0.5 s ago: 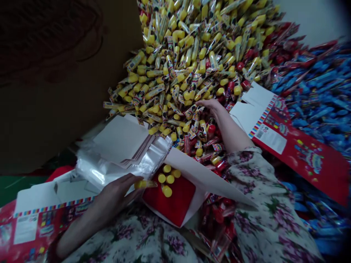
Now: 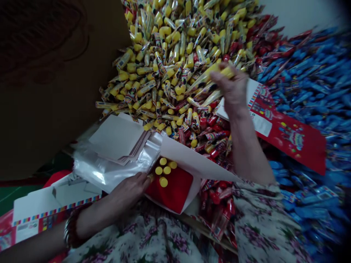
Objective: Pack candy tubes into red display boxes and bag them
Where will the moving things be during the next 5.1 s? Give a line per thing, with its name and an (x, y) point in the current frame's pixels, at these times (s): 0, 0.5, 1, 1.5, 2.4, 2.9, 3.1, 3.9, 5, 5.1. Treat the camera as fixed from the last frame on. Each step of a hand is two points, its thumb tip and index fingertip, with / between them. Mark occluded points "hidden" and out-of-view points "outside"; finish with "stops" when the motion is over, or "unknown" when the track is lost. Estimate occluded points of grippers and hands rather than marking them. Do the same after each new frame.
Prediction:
yellow-capped candy tube: (149, 178) (143, 179) (136, 181) (148, 182) hidden hidden hidden hidden (145, 191) (140, 191)
bunch of yellow-capped candy tubes: (215, 79) (250, 256) (169, 198) (167, 198) (166, 189) (163, 190) (160, 185) (153, 201) (166, 205) (158, 202)
left hand: (141, 190)/(151, 190) (152, 181)/(157, 181) (133, 179)/(134, 175) (138, 192)/(146, 184) (140, 196)/(150, 190) (142, 193)/(150, 193) (143, 193)/(151, 194) (147, 185)/(149, 178) (143, 196)/(147, 187) (140, 199)/(145, 189)
right hand: (219, 73)/(213, 74) (223, 223)/(225, 206) (166, 200)/(163, 188) (169, 206)/(170, 194) (162, 193)/(170, 189) (160, 193)/(167, 188) (158, 187)/(163, 183) (154, 209)/(151, 198) (167, 204)/(165, 200) (165, 209)/(158, 203)

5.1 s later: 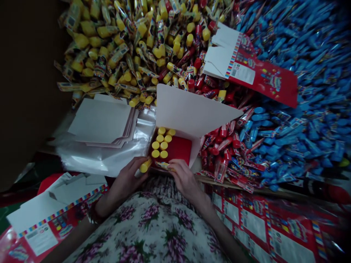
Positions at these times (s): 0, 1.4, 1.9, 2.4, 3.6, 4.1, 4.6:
yellow-capped candy tube: (145, 166) (152, 167) (152, 165) (154, 153) (157, 166) (157, 166) hidden
bunch of yellow-capped candy tubes: (166, 167) (174, 164) (163, 164) stops
bunch of red-capped candy tubes: hidden hidden hidden hidden (225, 122) (236, 127) (229, 127)
bunch of red-capped candy tubes: hidden hidden hidden hidden (234, 147) (223, 145) (263, 167)
left hand: (147, 170)/(150, 160) (149, 170)/(155, 163) (149, 169)/(156, 162) (156, 154)/(152, 133) (221, 130)/(223, 132) (240, 129)/(231, 125) (223, 134)/(228, 130)
right hand: (174, 170)/(166, 167) (169, 160)/(171, 163) (158, 159)/(163, 163) (178, 142)/(176, 131) (239, 146)/(245, 136) (207, 158)/(210, 147) (258, 162)/(253, 161)

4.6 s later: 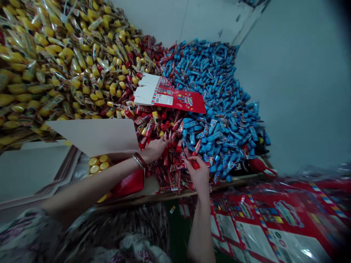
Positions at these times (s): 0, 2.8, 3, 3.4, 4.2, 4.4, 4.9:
bunch of red-capped candy tubes: (166, 139) (111, 194) (111, 194) (111, 194) (111, 196) (109, 197) (102, 180)
bunch of red-capped candy tubes: (192, 163) hidden hidden hidden hidden hidden (116, 155)
left hand: (162, 146)/(168, 142) (110, 171)/(112, 168) (110, 172)/(113, 170) (110, 172)/(113, 171) (111, 172)/(113, 165) (111, 172)/(109, 166) (105, 181)/(107, 173)
right hand: (186, 160)/(186, 160) (116, 152)/(114, 156) (111, 155)/(111, 158) (121, 156)/(118, 157) (117, 164)/(108, 159) (116, 170)/(103, 163) (117, 156)/(115, 155)

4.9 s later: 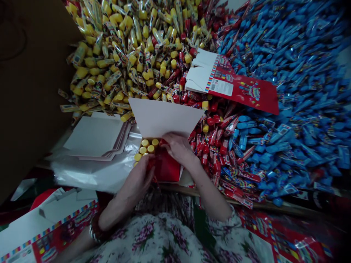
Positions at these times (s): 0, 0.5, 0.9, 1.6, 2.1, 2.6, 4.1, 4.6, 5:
bunch of red-capped candy tubes: (152, 164) (156, 157) (156, 151) (160, 150) (160, 148) (157, 165) (159, 155) stops
bunch of red-capped candy tubes: (163, 142) (165, 144) (167, 144) (168, 147) stops
handful of red-capped candy tubes: hidden hidden hidden hidden hidden hidden (209, 164) (202, 148) (198, 147)
left hand: (154, 167)/(156, 159) (158, 159)/(158, 152) (159, 156)/(158, 151) (157, 158)/(159, 159) (157, 155)/(161, 153) (154, 149)/(148, 156) (157, 162)/(156, 162) (150, 168)/(156, 161) (152, 166)/(155, 162)
right hand: (164, 144)/(161, 141) (162, 143)/(158, 143) (169, 143)/(166, 142) (173, 155)/(175, 153) (173, 154)/(168, 148) (168, 154)/(167, 151) (213, 167)/(208, 161) (200, 148)/(205, 145) (195, 145)/(195, 147)

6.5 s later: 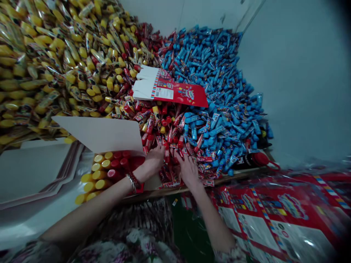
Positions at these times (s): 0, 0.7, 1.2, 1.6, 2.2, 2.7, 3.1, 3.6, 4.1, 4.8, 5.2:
handful of red-capped candy tubes: (183, 156) (191, 158) (196, 175) (151, 175) (132, 175) (130, 164) (127, 166) (123, 168) (132, 175) (131, 185) (138, 183)
red-capped candy tube: hidden (164, 151) (162, 155) (105, 190) (111, 186) (110, 187) (107, 189) (106, 186) (105, 183) (107, 184) (110, 182)
left hand: (160, 153)/(164, 149) (164, 156)/(168, 148) (160, 166)/(163, 154) (107, 192)/(101, 185) (108, 192)/(111, 184) (106, 195)/(108, 185) (100, 204)/(112, 188) (104, 192)/(112, 186) (104, 195)/(105, 194) (105, 201)/(108, 194) (99, 204)/(110, 191)
right hand: (181, 164)/(176, 151) (191, 161)/(191, 152) (199, 175)/(201, 167) (151, 175)/(150, 167) (132, 177)/(125, 171) (132, 170)/(126, 171) (131, 171)/(127, 173) (126, 168)/(119, 166) (132, 169)/(131, 166) (140, 184)/(135, 181) (136, 185)/(132, 181)

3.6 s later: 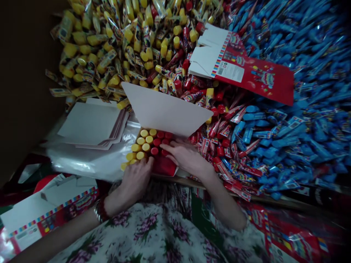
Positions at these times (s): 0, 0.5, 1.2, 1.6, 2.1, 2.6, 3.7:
handful of red-capped candy tubes: (166, 152) (173, 161) (168, 169) (176, 171) (169, 166) (169, 157) (170, 163)
left hand: (145, 167)/(150, 162) (149, 174)/(148, 172) (147, 178)/(149, 171) (140, 176)/(150, 168) (135, 177)/(146, 173) (144, 176)/(150, 176) (145, 173)/(152, 167)
right hand: (169, 153)/(161, 148) (174, 156)/(173, 152) (176, 172)/(171, 166) (174, 172)/(170, 166) (166, 167)/(163, 162) (165, 157)/(168, 156) (178, 161)/(174, 154)

